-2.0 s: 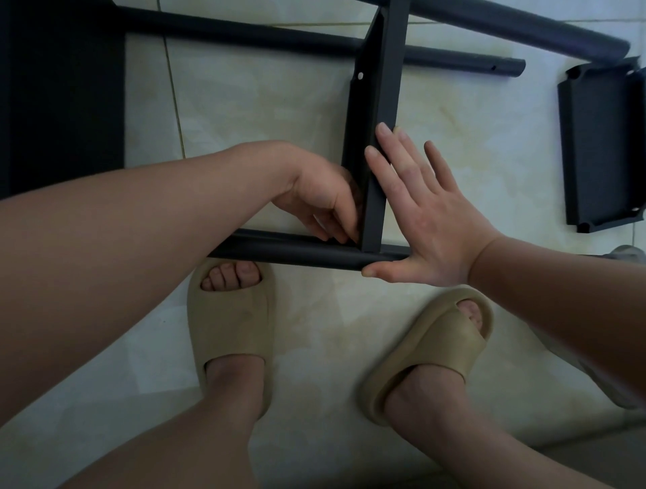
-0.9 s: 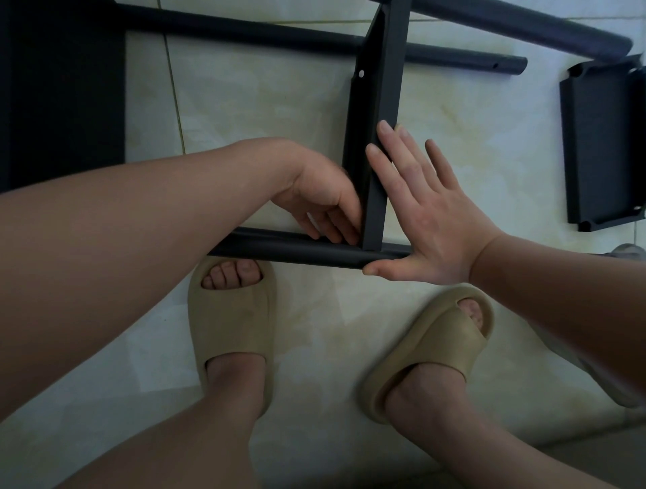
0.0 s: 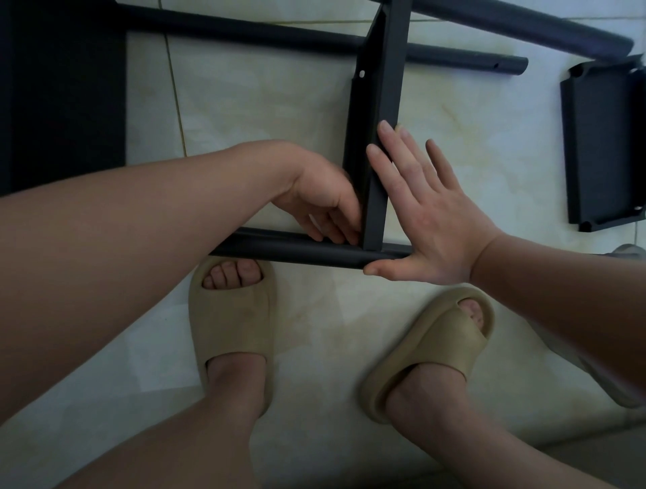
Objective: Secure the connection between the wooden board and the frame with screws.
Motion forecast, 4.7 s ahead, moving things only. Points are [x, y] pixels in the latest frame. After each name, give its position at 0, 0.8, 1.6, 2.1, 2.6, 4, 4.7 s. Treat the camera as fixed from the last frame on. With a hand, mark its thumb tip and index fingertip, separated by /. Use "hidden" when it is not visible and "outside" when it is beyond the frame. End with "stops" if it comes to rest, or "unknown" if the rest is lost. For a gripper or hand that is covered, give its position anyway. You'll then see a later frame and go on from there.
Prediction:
black metal shelf frame: [372, 124] [371, 123] [373, 121] [388, 141] [384, 51] [382, 20] [384, 43]
left hand: [360, 234]/[368, 242] [358, 233]/[371, 234] [322, 215]/[335, 201] [329, 131]/[404, 154] outside outside outside/[462, 16]
right hand: [360, 259]/[376, 144] [360, 259]/[376, 146] [492, 241]/[498, 135] [578, 210]/outside outside [599, 43]/[576, 34] [567, 93]/[551, 96]

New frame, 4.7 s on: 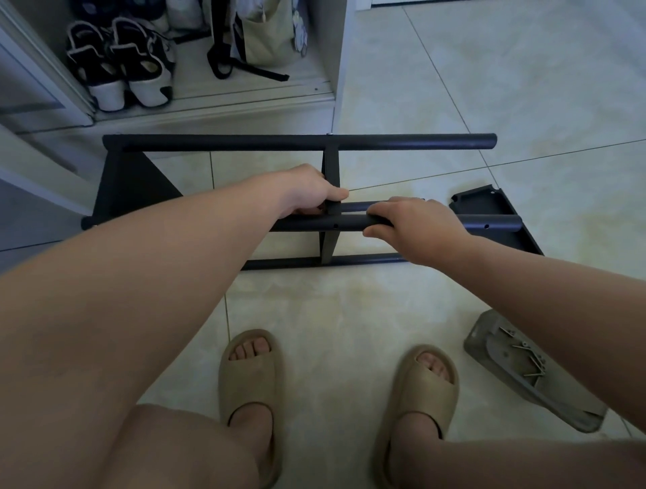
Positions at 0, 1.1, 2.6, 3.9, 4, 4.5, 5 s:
black metal shelf frame: [330, 205] [314, 208] [322, 227] [322, 227] [322, 217] [327, 214] [328, 212]
silver screw: hidden hidden hidden [381, 253] [354, 251] [326, 245] [326, 246]
left hand: [350, 192]/[332, 202] [461, 266]/[453, 215] [497, 332]/[487, 334] [293, 215]/[299, 225] [291, 213]/[297, 225] [308, 212]/[296, 235] [318, 222]/[310, 245]
right hand: [366, 222]/[372, 222] [518, 309]/[515, 255] [503, 330]/[505, 328] [392, 249]/[380, 248] [370, 249]/[363, 252] [339, 247]/[341, 247] [333, 250]/[335, 251]

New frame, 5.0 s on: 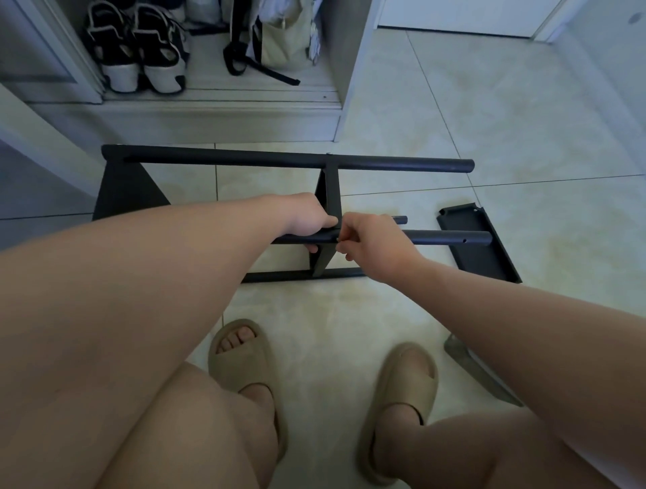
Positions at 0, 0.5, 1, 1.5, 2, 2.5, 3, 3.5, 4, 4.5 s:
black metal shelf frame: [329, 213] [331, 218] [332, 220] [333, 219] [326, 223] [320, 230] stops
silver screw: [338, 240] [344, 239] [350, 238] [356, 237] [357, 246] [358, 255] stops
left hand: [330, 218]/[319, 239] [338, 224]/[330, 242] [343, 230]/[333, 246] [331, 227]/[321, 238] [406, 242]/[403, 209] [546, 334]/[549, 289] [477, 338]/[457, 309] [479, 331]/[472, 328] stops
right hand: [343, 245]/[345, 246] [346, 253]/[353, 254] [355, 249]/[353, 253] [348, 247]/[370, 247] [426, 276]/[430, 233] [548, 348]/[563, 310] [512, 350]/[513, 332] [477, 334]/[474, 326] [488, 339]/[484, 335] [486, 342]/[485, 340]

